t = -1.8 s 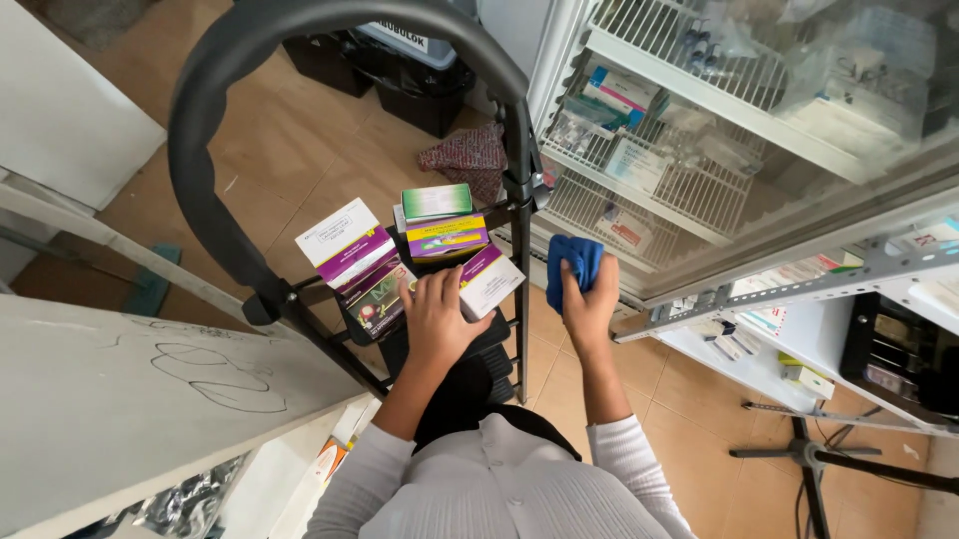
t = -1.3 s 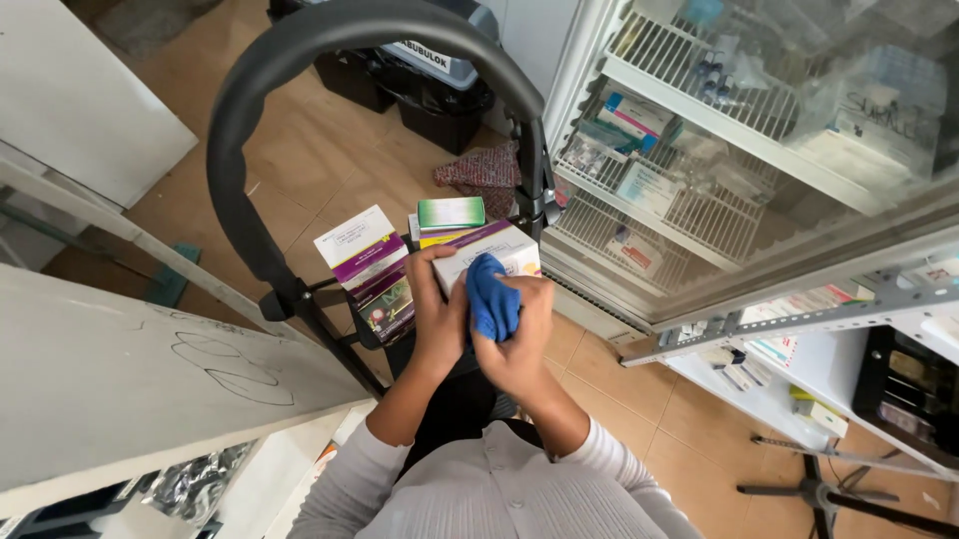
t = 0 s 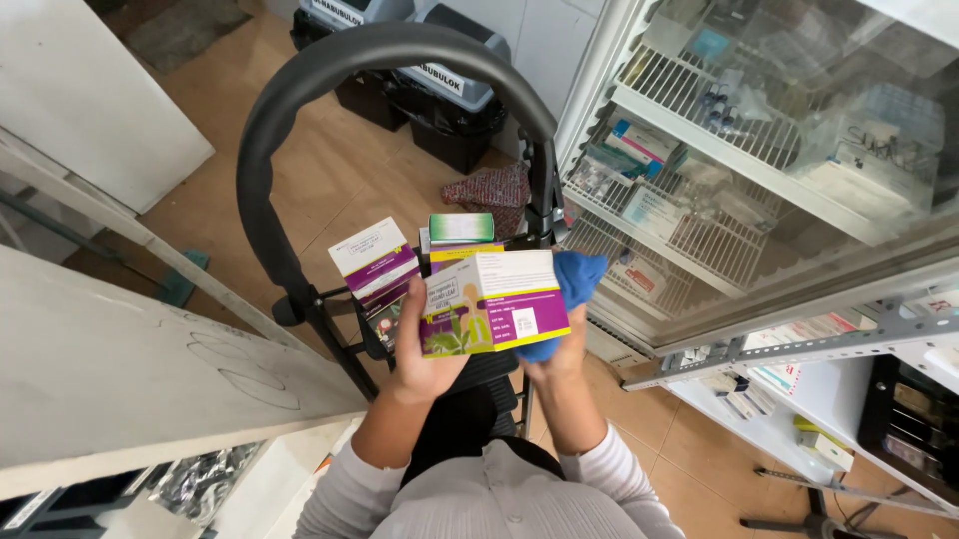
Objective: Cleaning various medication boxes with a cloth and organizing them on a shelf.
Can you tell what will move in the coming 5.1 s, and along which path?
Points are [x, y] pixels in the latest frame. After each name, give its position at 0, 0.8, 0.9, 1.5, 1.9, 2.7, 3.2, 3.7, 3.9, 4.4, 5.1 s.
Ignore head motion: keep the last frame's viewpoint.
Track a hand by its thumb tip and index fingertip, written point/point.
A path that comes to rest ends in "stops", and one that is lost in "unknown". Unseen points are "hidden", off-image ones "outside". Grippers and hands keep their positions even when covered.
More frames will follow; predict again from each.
blue cloth: [572, 287] [477, 365] [482, 354] [477, 346] [473, 293] [566, 270] [530, 275] [525, 278] [519, 250] [528, 310] [502, 319]
white and purple medicine box: [493, 302] [467, 274] [461, 272] [465, 259] [471, 236] [461, 266] [461, 297] [473, 352] [480, 327] [447, 280] [383, 264]
left hand: [413, 282]/[469, 259] [485, 319]/[441, 285] [478, 317]/[433, 280] [486, 310]/[414, 270] [484, 301]/[432, 266] [410, 287]/[403, 219] [453, 285]/[453, 229] [455, 321]/[489, 293] [447, 309]/[470, 279] [410, 276]/[415, 234] [360, 261]/[341, 224]
right hand: [560, 296]/[564, 299] [474, 313]/[448, 308] [479, 303]/[461, 294] [485, 316]/[489, 279] [481, 316]/[489, 261] [531, 292]/[559, 225] [496, 288]/[515, 255] [523, 306]/[503, 279] [505, 270]/[494, 257] [528, 292]/[512, 279] [514, 301]/[493, 279]

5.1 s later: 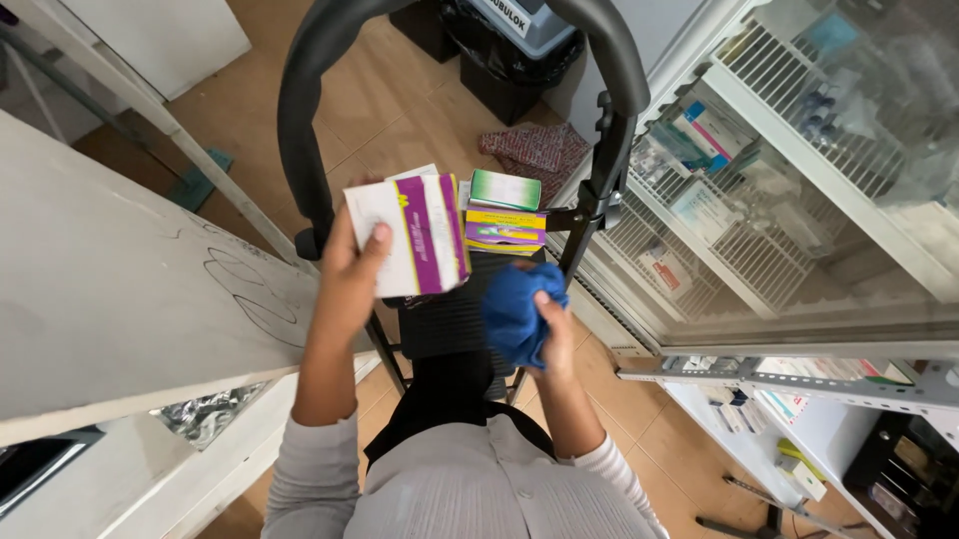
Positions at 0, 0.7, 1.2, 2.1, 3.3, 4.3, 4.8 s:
blue cloth: [520, 311] [481, 301] [492, 307] [472, 339] [395, 450] [475, 467] [455, 505]
white and purple medicine box: [409, 235] [406, 195] [412, 191] [417, 183] [425, 151] stops
black Power Cells box: hidden hidden hidden hidden hidden [214, 389] [235, 428]
left hand: [384, 224]/[369, 178] [393, 167]/[406, 131] [400, 240]/[390, 153] [404, 231]/[394, 168] [386, 465]/[361, 434] [238, 393]/[165, 403] [259, 399]/[181, 439]
right hand: [538, 296]/[518, 265] [475, 292]/[475, 276] [485, 295]/[483, 285] [463, 328]/[461, 314] [377, 480]/[383, 423] [472, 463]/[490, 420] [443, 506]/[445, 456]

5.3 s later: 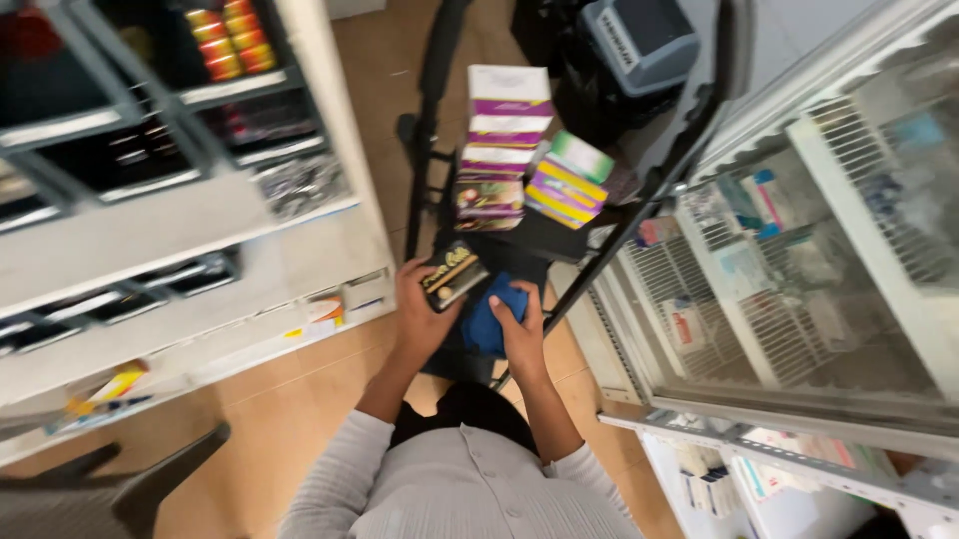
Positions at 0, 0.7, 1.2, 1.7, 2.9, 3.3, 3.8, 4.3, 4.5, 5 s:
blue cloth: [493, 314] [561, 260] [543, 236] [550, 229] [554, 227] [557, 228] [555, 231] [566, 229] [614, 201] [553, 186]
black Power Cells box: [451, 275] [559, 197] [561, 184] [563, 188] [565, 182] [568, 179] [565, 174] [564, 188] [562, 176] [545, 175]
left hand: [461, 295]/[430, 267] [555, 222]/[552, 187] [541, 205]/[546, 174] [542, 197]/[542, 181] [543, 198]/[540, 187] [555, 194]/[549, 185] [557, 187]/[582, 170] [550, 188]/[564, 173] [538, 198]/[550, 165] [529, 199]/[548, 163]
right hand: [492, 301]/[505, 285] [547, 250]/[563, 219] [536, 231]/[559, 198] [536, 233]/[557, 201] [538, 227]/[559, 199] [541, 228]/[561, 197] [543, 233]/[560, 203] [548, 230]/[566, 199] [597, 191]/[626, 180] [535, 195]/[555, 166]

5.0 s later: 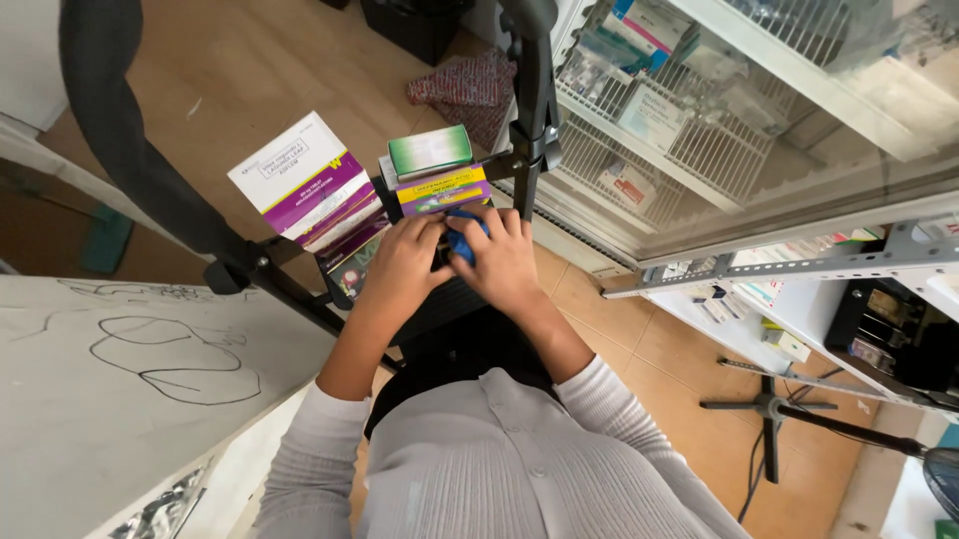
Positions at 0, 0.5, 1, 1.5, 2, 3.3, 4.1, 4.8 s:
blue cloth: [466, 240] [477, 243] [512, 242] [496, 300] [496, 294] [585, 346] [620, 320] [607, 368]
black Power Cells box: [450, 234] [458, 233] [467, 233] [470, 245] [471, 247] [495, 338] [512, 343] [516, 332]
left hand: [451, 269]/[444, 222] [446, 260]/[453, 194] [458, 278]/[458, 224] [452, 254]/[435, 223] [454, 267]/[435, 228] [456, 355]/[478, 239] [481, 382]/[506, 253] [482, 354]/[477, 217]
right hand: [454, 259]/[454, 220] [439, 265]/[441, 220] [497, 238]/[513, 208] [458, 332]/[468, 291] [472, 320]/[474, 291] [607, 340]/[575, 259] [575, 332]/[615, 301] [580, 406]/[640, 358]

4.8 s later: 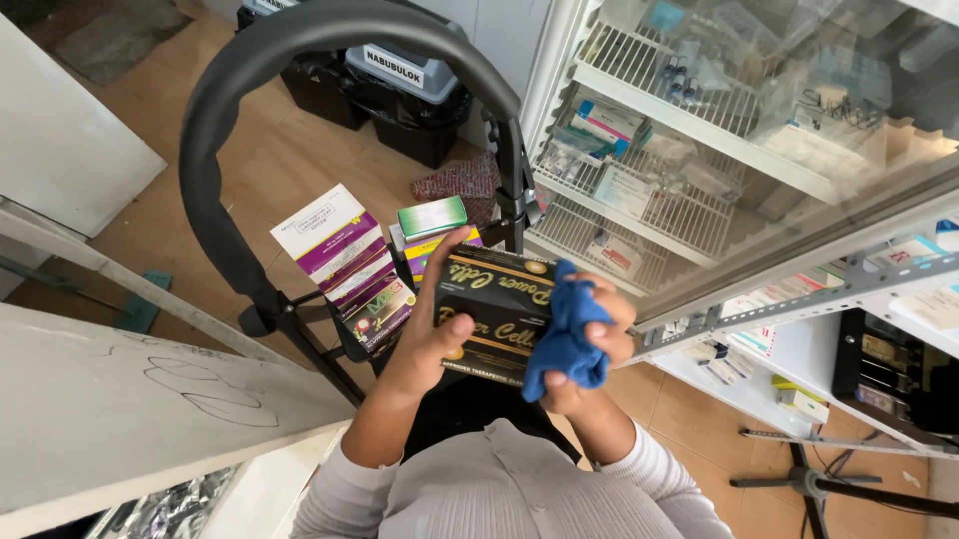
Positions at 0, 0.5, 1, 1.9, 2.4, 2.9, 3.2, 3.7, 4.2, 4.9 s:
blue cloth: [569, 337] [531, 369] [652, 286] [551, 296] [543, 300] [522, 309] [479, 342] [401, 447] [412, 458] [414, 458]
black Power Cells box: [496, 314] [516, 280] [508, 303] [431, 243] [464, 197] [466, 222] stops
left hand: [467, 321]/[464, 231] [465, 295]/[496, 277] [489, 316]/[495, 270] [449, 274]/[381, 217] [468, 229]/[439, 173] [467, 263]/[460, 218] [426, 321]/[401, 289] [399, 466]/[374, 440] [301, 474]/[260, 471] [284, 471]/[240, 468]
right hand: [551, 372]/[594, 326] [511, 370]/[517, 394] [626, 336]/[685, 324] [542, 293]/[553, 262] [531, 307]/[538, 271] [511, 313]/[514, 276] [467, 344]/[461, 310] [393, 458]/[367, 433] [401, 468]/[380, 440] [400, 467]/[378, 438]

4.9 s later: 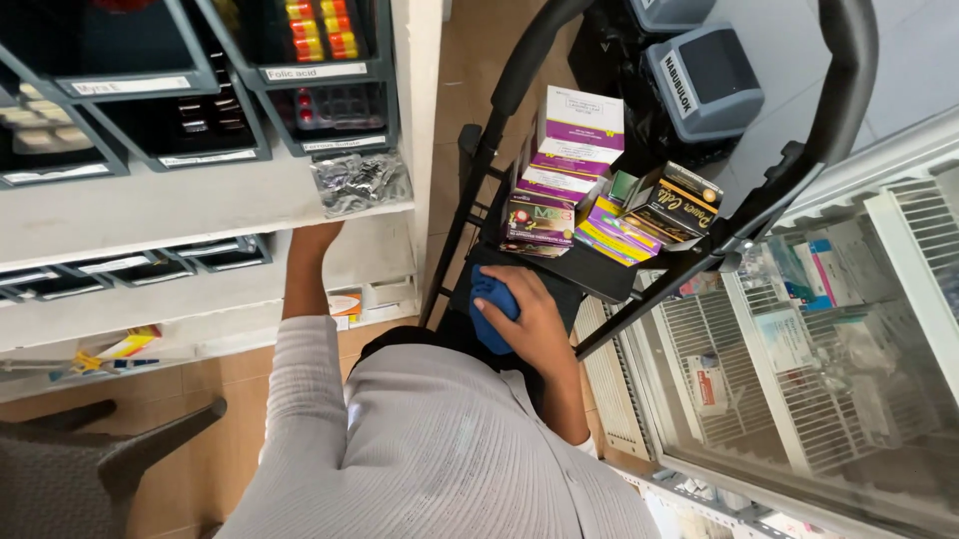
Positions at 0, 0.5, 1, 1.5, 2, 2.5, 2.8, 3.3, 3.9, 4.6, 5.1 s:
blue cloth: [493, 307] [482, 303] [543, 299] [643, 350] [672, 338] [676, 312] [679, 312] [691, 296] [679, 271] [707, 279] [640, 249]
white and teal Meloxicam box: hidden [374, 254] [456, 275] [567, 292] [609, 265] [616, 245] [616, 241] [629, 226] [631, 224] [632, 222] [689, 239]
left hand: [376, 248]/[351, 220] [365, 293]/[357, 237] [430, 309]/[427, 256] [547, 287]/[571, 227] [575, 244]/[611, 200] [589, 233]/[615, 183] [594, 227]/[616, 182] [613, 210]/[637, 171] [595, 192]/[629, 198] [611, 199]/[639, 164] [616, 264]/[619, 225]
right hand: [479, 303]/[485, 270] [469, 299]/[475, 265] [544, 293]/[551, 275] [618, 346]/[654, 323] [616, 341]/[675, 321] [626, 307]/[682, 285] [626, 310]/[686, 280] [635, 291]/[692, 272] [635, 269]/[683, 250] [664, 274]/[714, 246] [594, 258]/[634, 235]

